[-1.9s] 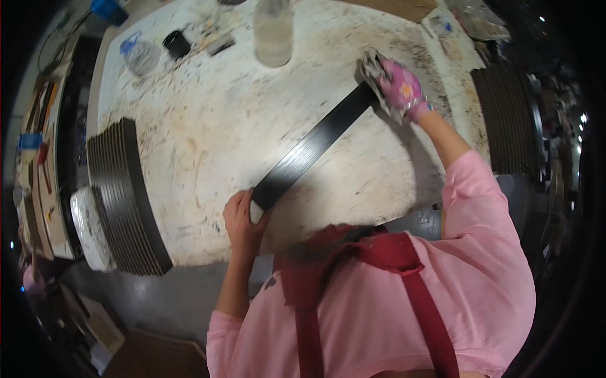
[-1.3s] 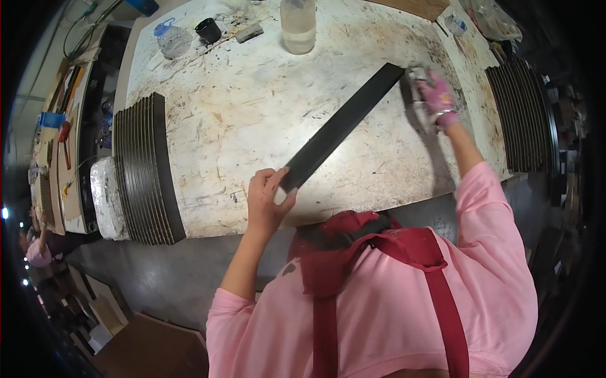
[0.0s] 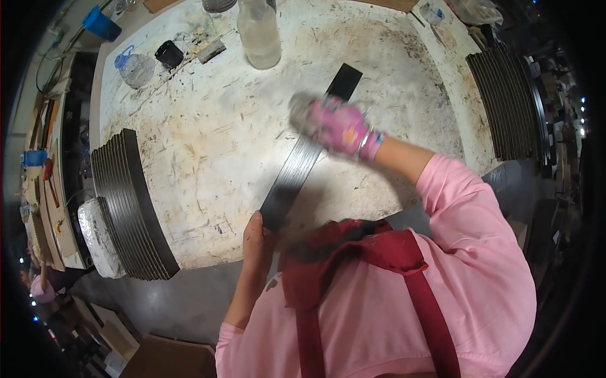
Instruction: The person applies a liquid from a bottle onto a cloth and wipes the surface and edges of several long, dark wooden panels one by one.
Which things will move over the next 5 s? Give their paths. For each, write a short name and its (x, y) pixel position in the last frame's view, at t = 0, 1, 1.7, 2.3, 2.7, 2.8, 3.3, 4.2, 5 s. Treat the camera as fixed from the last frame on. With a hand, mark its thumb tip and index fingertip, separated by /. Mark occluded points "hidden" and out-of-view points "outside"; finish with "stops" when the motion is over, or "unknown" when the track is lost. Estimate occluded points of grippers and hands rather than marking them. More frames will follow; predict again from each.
long dark wooden panel: (308, 149) (306, 142) (303, 137) (302, 140) (311, 139) (320, 119) (305, 143) (297, 157) (297, 156)
stained grey cloth: (307, 113) (363, 84) (367, 79) (363, 79) (357, 76) (302, 135) (354, 88) (292, 130) (282, 130)
left hand: (256, 212)/(276, 208) (295, 135)/(288, 132) (318, 102)/(316, 103) (329, 87)/(325, 88) (260, 188)/(243, 164) (267, 213)/(247, 185) (273, 212)/(253, 186) (268, 219)/(231, 199) (264, 219)/(229, 203)
right hand: (318, 127)/(309, 109) (361, 81)/(362, 66) (360, 84)/(361, 67) (358, 85)/(360, 69) (351, 99)/(349, 86) (323, 122)/(321, 106) (363, 97)/(358, 77) (315, 143)/(308, 132) (302, 148)/(293, 137)

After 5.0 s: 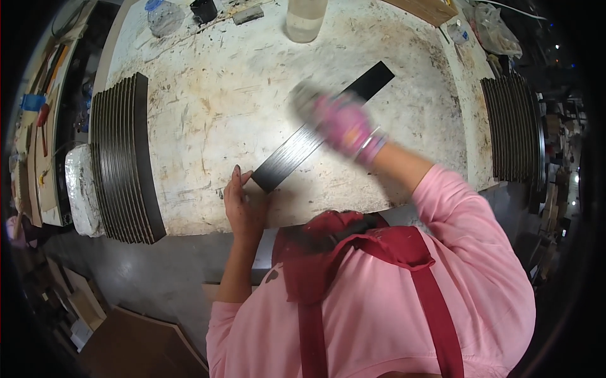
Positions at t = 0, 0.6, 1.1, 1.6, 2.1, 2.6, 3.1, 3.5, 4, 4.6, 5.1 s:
long dark wooden panel: (315, 132) (327, 126) (314, 121) (325, 99) (376, 119) (344, 121) (332, 136) (352, 125) (359, 123) (335, 142) (335, 142)
stained grey cloth: (309, 102) (384, 70) (386, 82) (488, 105) (488, 105) (409, 87) (385, 104) (376, 89) (428, 69) (435, 118) (434, 108)
clear plastic bottle with white cap: (306, 19) (306, 19) (306, 19) (306, 19) (306, 19) (306, 19) (306, 19) (306, 19) (306, 19) (306, 19) (372, 53)
left hand: (269, 192)/(237, 167) (270, 191)/(239, 163) (265, 195)/(241, 164) (279, 163)/(270, 138) (326, 144)/(333, 122) (293, 176)/(290, 167) (307, 184)/(300, 176) (306, 182)/(305, 175) (313, 179)/(309, 173) (312, 17)/outside (345, 64)/(361, 28)
right hand: (321, 126)/(313, 113) (369, 78)/(368, 65) (375, 100)/(378, 87) (438, 126)/(446, 95) (455, 140)/(453, 124) (393, 117)/(408, 89) (389, 129)/(385, 109) (376, 115)/(374, 96) (431, 75)/(437, 66) (463, 138)/(451, 132) (446, 118)/(434, 101)

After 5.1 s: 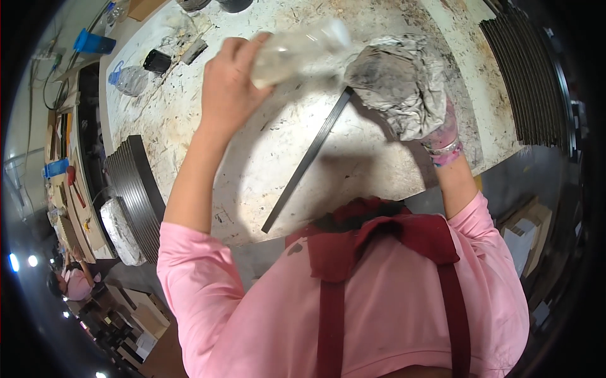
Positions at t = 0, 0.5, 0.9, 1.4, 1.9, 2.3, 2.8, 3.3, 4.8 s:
long dark wooden panel: (317, 144) (317, 144) (317, 144) (317, 144) (317, 144) (317, 144) (311, 158) (324, 121) (312, 138)
stained grey cloth: (398, 85) (377, 135) (383, 130) (381, 89) (407, 104) (378, 116) (283, 166) (256, 205) (267, 120)
clear plastic bottle with white cap: (294, 54) (248, 102) (268, 99) (292, 45) (224, 47) (221, 36) stops
left hand: (273, 77)/(267, 34) (244, 95)/(286, 71) (260, 99)/(300, 79) (274, 73)/(266, 30) (224, 52)/(189, 39) (281, 231)/(261, 208) (283, 206)/(274, 196) (281, 204)/(272, 199) (279, 208)/(271, 199)
right hand: (423, 91)/(406, 70) (405, 113)/(373, 103) (398, 111)/(373, 105) (407, 100)/(383, 58) (433, 118)/(432, 88) (400, 123)/(387, 103) (315, 175)/(301, 160) (289, 202)/(275, 186) (302, 130)/(294, 103)

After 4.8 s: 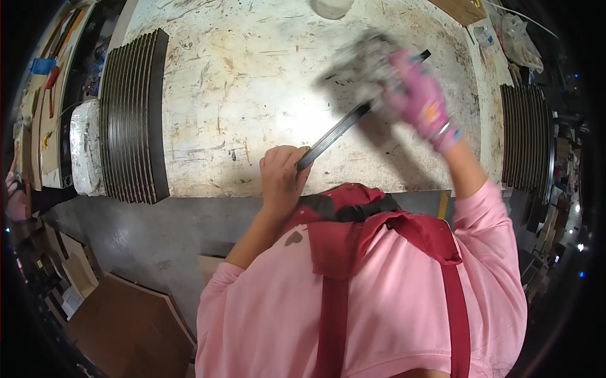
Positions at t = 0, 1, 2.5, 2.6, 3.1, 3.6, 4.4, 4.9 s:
long dark wooden panel: (358, 112) (387, 92) (366, 108) (351, 117) (348, 94) (442, 106) (550, 152) (550, 159)
stained grey cloth: (367, 68) (340, 100) (296, 135) (355, 83) (443, 72) (431, 60) stops
left hand: (309, 165)/(307, 152) (295, 168)/(296, 156) (299, 162)/(298, 151) (297, 163)/(297, 152) (269, 154)/(275, 146) (301, 161)/(313, 153) (191, 104)/(173, 98) (145, 129)/(121, 135)
right hand: (382, 95)/(388, 70) (357, 114)/(357, 95) (322, 143)/(319, 126) (365, 98)/(368, 85) (453, 74)/(462, 62) (455, 130)/(455, 104) (542, 155)/(548, 160) (502, 106)/(511, 96)

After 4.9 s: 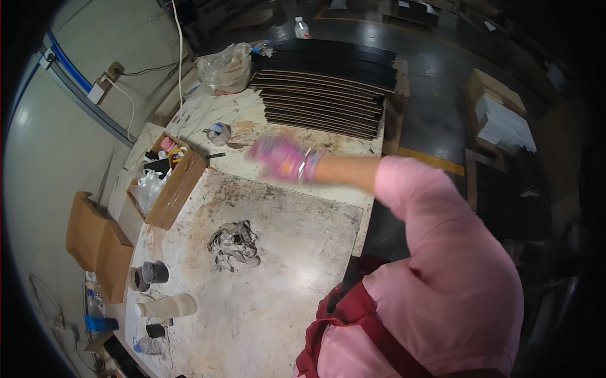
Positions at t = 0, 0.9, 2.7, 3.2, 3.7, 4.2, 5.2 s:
long dark wooden panel: hidden (247, 373) (237, 328) stops
stained grey cloth: (234, 245) (238, 238) (238, 324) (253, 298) (249, 311) (244, 304) (237, 307)
left hand: outside outside (226, 332)/(222, 323) (236, 328)/(223, 314) (227, 320)/(225, 306) (220, 327)/(220, 319) (205, 308)/(204, 304)
right hand: (264, 176)/(253, 156) (241, 236)/(237, 219) (253, 286)/(243, 270) (267, 292)/(262, 299) (258, 285)/(243, 291) (259, 271)/(242, 273) (253, 282)/(247, 266)

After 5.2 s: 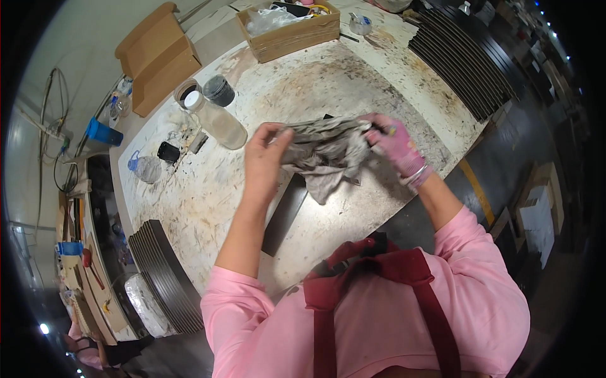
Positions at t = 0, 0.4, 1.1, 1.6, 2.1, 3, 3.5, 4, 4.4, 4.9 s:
long dark wooden panel: (294, 192) (294, 192) (294, 192) (294, 192) (294, 192) (294, 192) (294, 192) (294, 192) (294, 192) (272, 207)
stained grey cloth: (325, 153) (321, 164) (340, 169) (333, 194) (371, 135) (347, 152) (338, 134) (366, 138) (285, 174) (266, 235)
clear plastic bottle with white cap: (218, 122) (218, 122) (218, 122) (218, 122) (214, 117) (273, 145) (289, 139) (229, 126) (230, 143) (230, 143)
left hand: (291, 132)/(290, 130) (282, 145)/(289, 149) (313, 157)/(320, 158) (318, 168)/(326, 164) (232, 127)/(204, 116) (256, 160)/(280, 133) (272, 155)/(273, 126) (241, 129)/(210, 116) (280, 260)/(248, 241) (283, 253)/(246, 237)
right hand: (362, 136)/(357, 123) (373, 129)/(369, 125) (370, 153)/(345, 150) (352, 186)/(328, 188) (388, 140)/(369, 134) (360, 149)/(350, 140) (355, 132)/(333, 133) (388, 133)/(369, 130) (308, 187)/(304, 168) (287, 231)/(284, 224)

